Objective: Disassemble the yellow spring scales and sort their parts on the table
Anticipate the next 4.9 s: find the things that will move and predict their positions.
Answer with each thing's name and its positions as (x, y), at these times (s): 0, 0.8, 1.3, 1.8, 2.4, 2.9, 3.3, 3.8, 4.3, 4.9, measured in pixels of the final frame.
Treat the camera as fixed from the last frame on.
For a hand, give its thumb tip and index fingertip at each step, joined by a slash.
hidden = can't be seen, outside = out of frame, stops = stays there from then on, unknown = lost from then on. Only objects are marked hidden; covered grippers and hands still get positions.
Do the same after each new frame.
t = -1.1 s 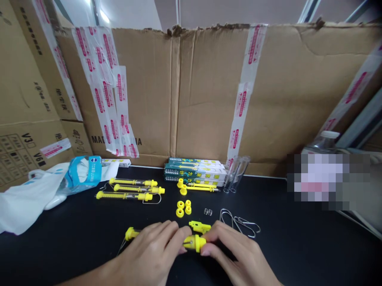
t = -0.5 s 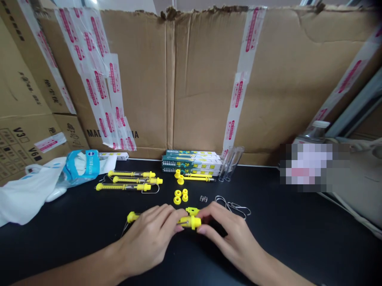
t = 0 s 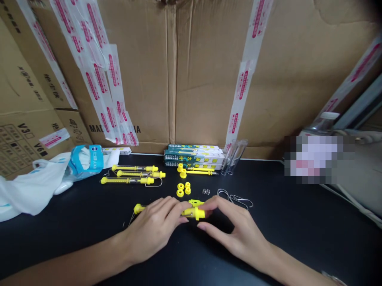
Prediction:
yellow spring scale with clear tube: (169, 211) (168, 214) (168, 215) (167, 217) (165, 216) stops
left hand: (185, 218)/(192, 209) (186, 225)/(191, 212) (188, 221)/(189, 217) (191, 225)/(190, 218) (189, 222)/(189, 215) (189, 222)/(190, 216) (188, 224)/(190, 215) stops
right hand: (202, 222)/(202, 215) (201, 218)/(204, 219) (201, 222)/(201, 217) (203, 224)/(203, 228) (202, 227)/(201, 215) (200, 222)/(205, 226) (203, 216)/(202, 226) (198, 222)/(200, 222) (199, 222)/(201, 227) (198, 223)/(200, 216)

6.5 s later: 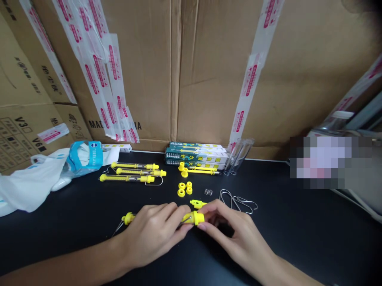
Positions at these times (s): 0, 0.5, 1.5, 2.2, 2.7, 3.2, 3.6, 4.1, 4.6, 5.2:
small yellow adjusting nut: (201, 218) (202, 220) (212, 259) (196, 190) stops
yellow flanged end cap: (192, 218) (193, 220) (188, 210) (189, 214) (189, 214) (193, 225) (195, 210) (192, 211) stops
metal wire hanging loop: (186, 220) (187, 222) (183, 212) (183, 215) (183, 216) (189, 228) (194, 220) stops
left hand: (189, 224)/(188, 217) (190, 225)/(190, 218) (186, 216)/(185, 209) (184, 219)/(184, 213) (184, 218)/(185, 213) (189, 228)/(189, 221) (185, 216)/(194, 206) (186, 216)/(189, 203) (187, 217)/(191, 205) (187, 219)/(191, 207)
right hand: (201, 224)/(201, 223) (200, 224)/(199, 215) (206, 280)/(200, 245) (198, 190)/(192, 184) (197, 189)/(191, 180) (196, 236)/(196, 224) (198, 218)/(201, 208) (218, 208)/(204, 202) (221, 206)/(216, 204) (220, 197)/(209, 189)

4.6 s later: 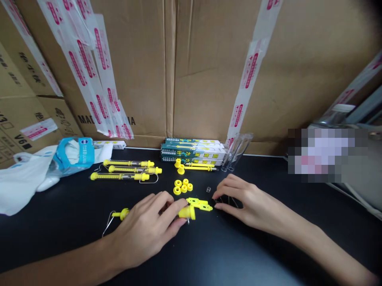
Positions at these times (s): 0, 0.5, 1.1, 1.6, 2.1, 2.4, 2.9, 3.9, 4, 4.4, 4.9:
metal wire hanging loop: (188, 221) (188, 221) (188, 218) (190, 225) (191, 219) (197, 214) (198, 217) (190, 218) (190, 219) (192, 217) (197, 221)
left hand: (182, 217)/(186, 204) (182, 219)/(187, 207) (181, 216)/(185, 203) (185, 224)/(189, 205) (183, 217)/(186, 204) (184, 214)/(186, 204) (183, 219)/(186, 208) (182, 211)/(184, 202) (182, 214)/(185, 205) (183, 213)/(184, 202) (187, 220)/(185, 208)
right hand: (217, 204)/(213, 202) (217, 195)/(206, 187) (202, 220)/(202, 211) (186, 242)/(186, 234) (191, 224)/(191, 243) (196, 217)/(202, 210) (196, 213)/(194, 201) (193, 224)/(195, 223) (193, 225)/(193, 223) (198, 222)/(189, 224) (192, 228)/(203, 240)

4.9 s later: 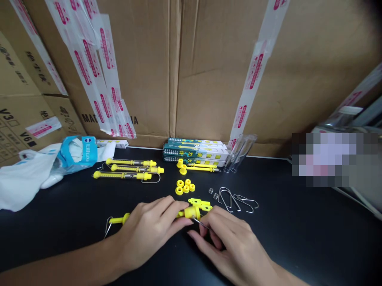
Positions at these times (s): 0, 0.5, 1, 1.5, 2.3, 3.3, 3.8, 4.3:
yellow spring scale with clear tube: (158, 216) (160, 222) (159, 209) (155, 213) (153, 214) (154, 210) stops
metal wire hanging loop: (200, 222) (204, 228) (203, 212) (201, 219) (230, 217) (233, 201) stops
left hand: (190, 221)/(188, 209) (194, 228)/(191, 211) (186, 215)/(190, 205) (185, 218)/(191, 218) (180, 215)/(186, 207) (182, 212)/(185, 205) stops
right hand: (195, 229)/(206, 242) (206, 221)/(217, 248) (201, 221)/(202, 204) (201, 225)/(196, 201) (207, 212)/(219, 213) (235, 211)/(231, 192) (234, 208)/(235, 196) (237, 208)/(237, 197)

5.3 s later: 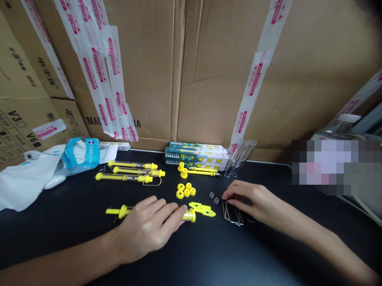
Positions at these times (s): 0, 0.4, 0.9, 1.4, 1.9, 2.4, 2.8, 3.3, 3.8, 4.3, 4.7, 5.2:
yellow spring scale with clear tube: (155, 213) (159, 215) (157, 213) (153, 212) (153, 213) (153, 212) (153, 222) (151, 226) (153, 233) (151, 233) (153, 232) (153, 228)
yellow flanged end cap: (190, 215) (194, 221) (210, 209) (204, 227) (203, 228) (203, 228) (209, 211) (209, 212) (207, 211) (209, 212) (210, 208) (223, 198)
left hand: (182, 216)/(187, 210) (183, 222)/(190, 214) (185, 215)/(186, 207) (181, 210)/(182, 204) (182, 212)/(182, 207) (182, 211)/(182, 206) (179, 221)/(205, 219) (181, 227)/(192, 216) (183, 233)/(200, 219) (180, 233)/(201, 217) (183, 234)/(193, 223) (189, 229)/(189, 221)
right hand: (229, 198)/(223, 201) (200, 230)/(197, 206) (207, 213)/(203, 206) (209, 231)/(190, 223) (211, 227)/(192, 221) (205, 226)/(189, 219) (210, 206)/(199, 199) (215, 216)/(206, 198) (210, 212)/(203, 197) (210, 211)/(205, 203) (210, 207)/(204, 200) (224, 206)/(220, 192)

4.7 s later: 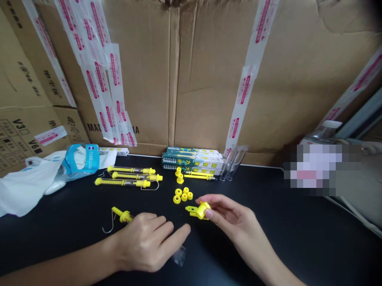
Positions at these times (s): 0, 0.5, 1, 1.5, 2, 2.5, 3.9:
yellow flanged end cap: (204, 211) (215, 200) (203, 209) (203, 210) (202, 212) (207, 205) (235, 200)
left hand: (178, 236)/(188, 225) (184, 231)/(184, 223) (183, 229)/(187, 219) (183, 240)/(195, 224) (180, 240)/(196, 222) (181, 238)/(193, 220) (180, 232)/(181, 228)
right hand: (203, 209)/(199, 203) (217, 209)/(213, 195) (206, 216)/(202, 193) (205, 208)/(204, 193) (204, 211)/(205, 197) (212, 211)/(207, 202) (217, 194)/(214, 195)

